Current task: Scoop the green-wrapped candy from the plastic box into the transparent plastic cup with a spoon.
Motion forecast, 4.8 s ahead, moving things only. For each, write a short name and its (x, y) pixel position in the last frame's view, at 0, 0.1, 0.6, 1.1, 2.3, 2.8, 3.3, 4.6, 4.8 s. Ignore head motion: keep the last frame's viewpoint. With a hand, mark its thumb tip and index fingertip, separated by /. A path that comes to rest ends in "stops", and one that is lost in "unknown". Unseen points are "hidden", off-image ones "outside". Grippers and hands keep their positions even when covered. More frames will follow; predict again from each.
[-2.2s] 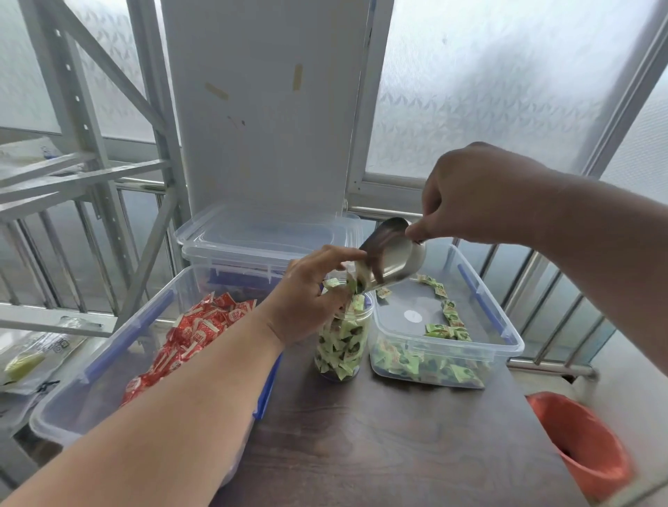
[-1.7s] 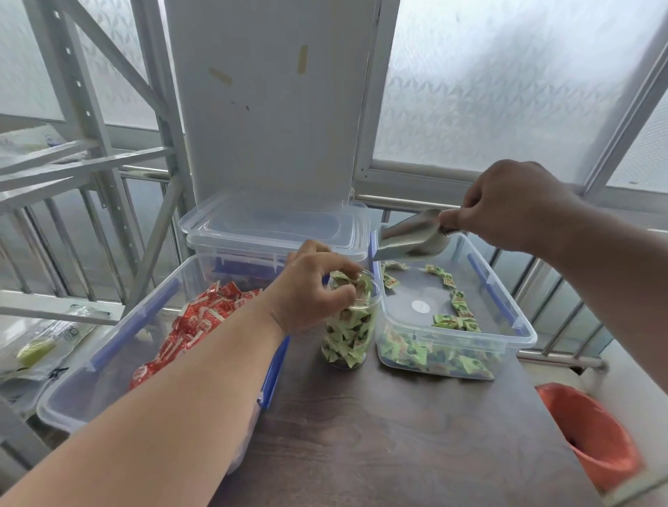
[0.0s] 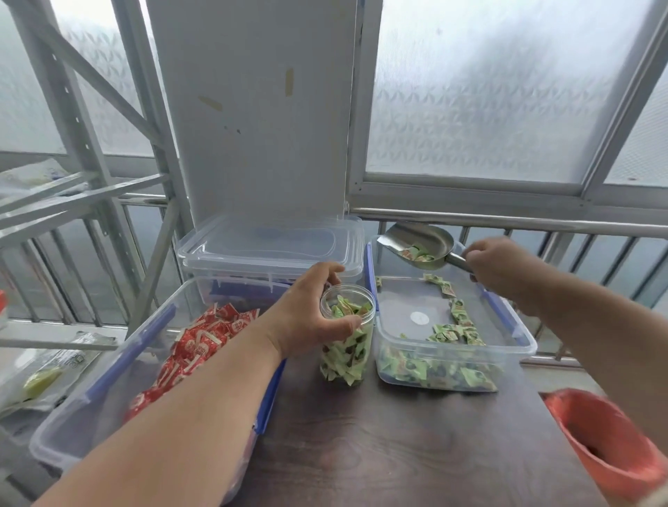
metal scoop: (423, 246) (413, 243) (371, 264) (424, 258) (450, 321) (428, 305) (434, 276) (438, 284) (431, 314)
left hand: (358, 320)/(346, 268) (358, 320)/(344, 263) (356, 320)/(346, 274) (358, 320)/(352, 299) (358, 320)/(346, 276) (359, 320)/(344, 278) (360, 320)/(345, 274) (348, 293)/(362, 287) (347, 292)/(368, 274)
right hand: (475, 259)/(465, 268) (476, 253)/(454, 262) (434, 270)/(421, 267) (466, 276)/(458, 269) (495, 293)/(490, 300) (456, 295)/(476, 317) (473, 266)/(483, 293) (478, 288)/(475, 287) (469, 305)/(470, 315)

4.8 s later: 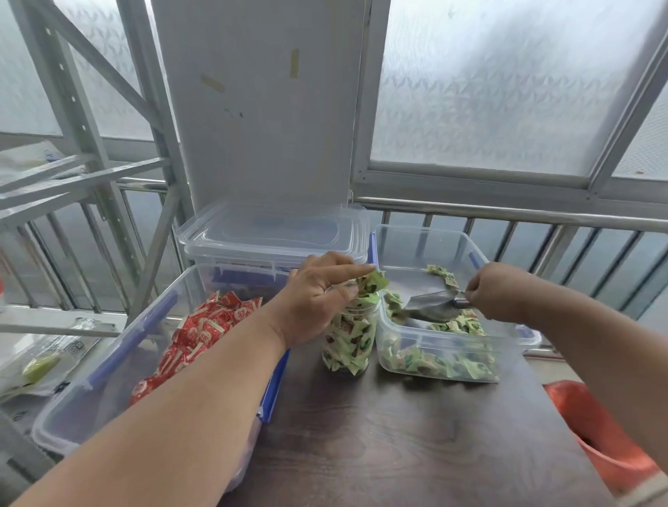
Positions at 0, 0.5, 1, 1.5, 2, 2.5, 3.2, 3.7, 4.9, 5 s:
metal scoop: (436, 305) (406, 285) (402, 271) (420, 254) (396, 254) (384, 254) (385, 250) (421, 245) (412, 274) (416, 280)
left hand: (354, 282)/(376, 263) (352, 292)/(370, 300) (358, 284)/(369, 271) (370, 316)/(351, 242) (373, 326)/(368, 250) (372, 309)/(368, 279) (356, 282)/(364, 286) (359, 299)/(365, 267) (365, 312)/(358, 263) (365, 311)/(357, 262)
right hand: (476, 296)/(477, 307) (436, 285)/(430, 294) (414, 295)/(414, 299) (461, 268)/(460, 280) (437, 253)/(449, 265) (429, 250)/(455, 263) (420, 249)/(440, 265) (462, 253)/(471, 265) (440, 287)/(436, 300) (442, 277)/(445, 292)

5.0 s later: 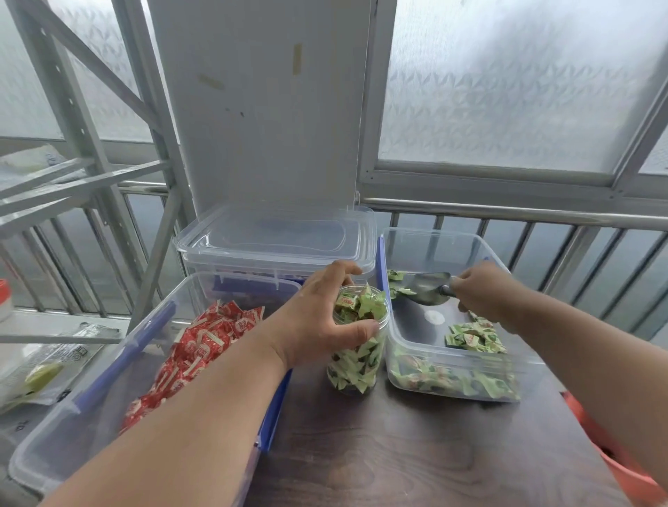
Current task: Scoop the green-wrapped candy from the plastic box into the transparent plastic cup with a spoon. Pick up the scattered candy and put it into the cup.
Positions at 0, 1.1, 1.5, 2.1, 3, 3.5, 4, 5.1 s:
metal scoop: (428, 289) (410, 273) (414, 281) (416, 255) (419, 270) (457, 306) (455, 319) (450, 323)
transparent plastic cup: (356, 343) (356, 343) (356, 343) (356, 343) (356, 343) (356, 343) (356, 343) (361, 361)
left hand: (373, 327)/(364, 272) (375, 325)/(363, 274) (377, 326)/(363, 275) (374, 319)/(351, 250) (360, 290)/(369, 276) (355, 303)/(349, 316) (348, 305)/(355, 297) (386, 363)/(374, 305)
right hand: (457, 286)/(460, 302) (425, 308)/(423, 308) (439, 301)/(434, 304) (474, 267)/(473, 294) (478, 284)/(468, 302) (503, 321)/(494, 324) (494, 340)/(484, 333) (483, 324)/(495, 348)

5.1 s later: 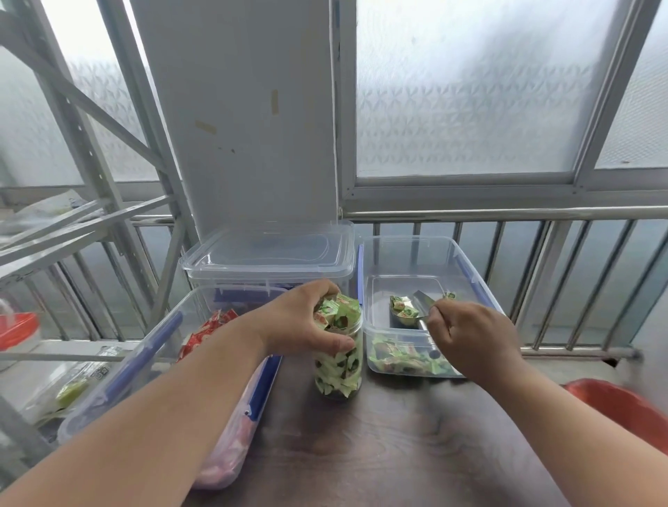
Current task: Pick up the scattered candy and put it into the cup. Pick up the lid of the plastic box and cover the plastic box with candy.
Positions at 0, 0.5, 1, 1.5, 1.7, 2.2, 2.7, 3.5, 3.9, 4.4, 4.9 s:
transparent plastic cup: (338, 349) (334, 388) (333, 380) stops
clear plastic box lid: (271, 249) (271, 249) (271, 249) (271, 249) (271, 249) (271, 249) (271, 249) (271, 249) (269, 252) (338, 169) (470, 105)
clear plastic box of green candy: (426, 312) (426, 312) (426, 312) (441, 312) (445, 310) (445, 310) (445, 310) (416, 306) (413, 302) (421, 313) (421, 313)
green-wrapped candy: hidden hidden (330, 329) (334, 339) (337, 329) (317, 305) (403, 253) hidden hidden hidden hidden
left hand: (351, 344)/(343, 300) (333, 400)/(343, 314) (328, 325)/(331, 317) (327, 333)/(336, 330) (323, 326)/(334, 322) (307, 310)/(317, 306) (396, 256)/(397, 248) (356, 282)/(361, 276) (287, 272)/(290, 270) (327, 180)/(334, 159) (390, 105)/(350, 105)
right hand: (437, 309)/(450, 329) (402, 311)/(398, 307) (348, 301)/(346, 308) (358, 302)/(348, 306) (354, 309)/(342, 304) (350, 324)/(340, 320) (411, 255)/(403, 238) (442, 293)/(453, 276) (354, 274)/(361, 245) (434, 238)/(491, 180) (524, 227)/(598, 171)

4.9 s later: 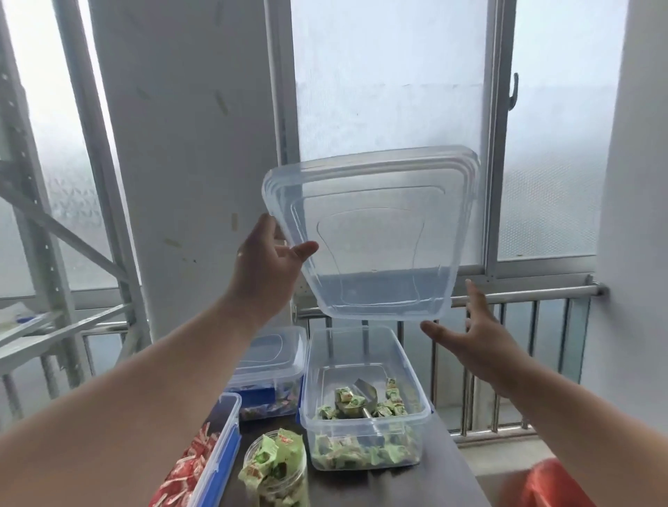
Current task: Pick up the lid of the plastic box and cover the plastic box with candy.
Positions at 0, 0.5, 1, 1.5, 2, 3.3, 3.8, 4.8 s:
clear plastic box lid: (376, 235) (389, 231) (342, 287) (352, 337) (357, 361) (358, 366) stops
left hand: (312, 244)/(284, 243) (326, 256)/(293, 233) (305, 290)/(276, 284) (314, 344)/(302, 344) (315, 366)/(308, 375) (320, 377)/(310, 371) (324, 382)/(312, 360) (322, 387)/(317, 372)
right hand: (420, 326)/(467, 280) (430, 311)/(446, 326) (390, 325)/(402, 319) (396, 351)/(414, 339) (399, 370)/(404, 361) (417, 385)/(414, 373) (415, 385)/(406, 381) (416, 390)/(412, 382)

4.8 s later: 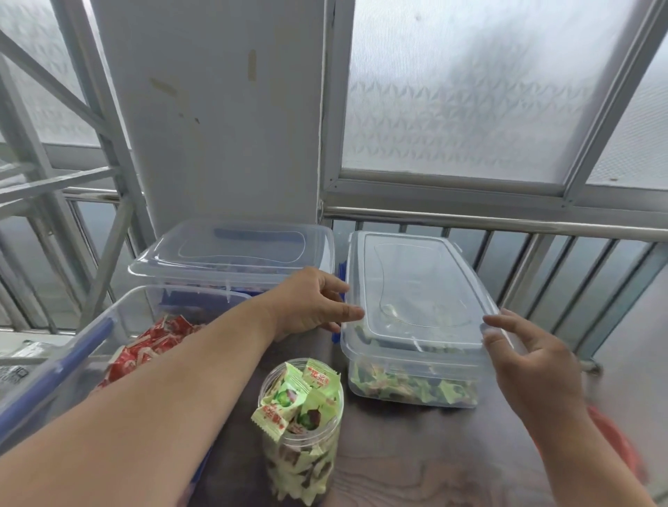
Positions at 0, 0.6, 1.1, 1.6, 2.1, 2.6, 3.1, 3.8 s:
clear plastic box lid: (415, 293) (417, 293) (416, 293) (418, 293) (425, 294) (425, 294) (406, 289) (394, 270)
clear plastic box of green candy: (414, 345) (414, 345) (414, 345) (423, 343) (429, 340) (430, 339) (408, 329) (399, 309)
left hand: (361, 307)/(351, 286) (363, 305)/(354, 309) (372, 313)/(350, 323) (371, 313)/(360, 303) (369, 281)/(364, 286) (369, 281)/(366, 291) (359, 281)/(344, 261) (345, 270)/(334, 259)
right hand: (489, 332)/(482, 320) (493, 329)/(480, 320) (473, 315)/(491, 330) (472, 321)/(488, 324) (477, 284)/(474, 300) (488, 284)/(482, 299) (447, 276)/(467, 300) (449, 257)/(457, 270)

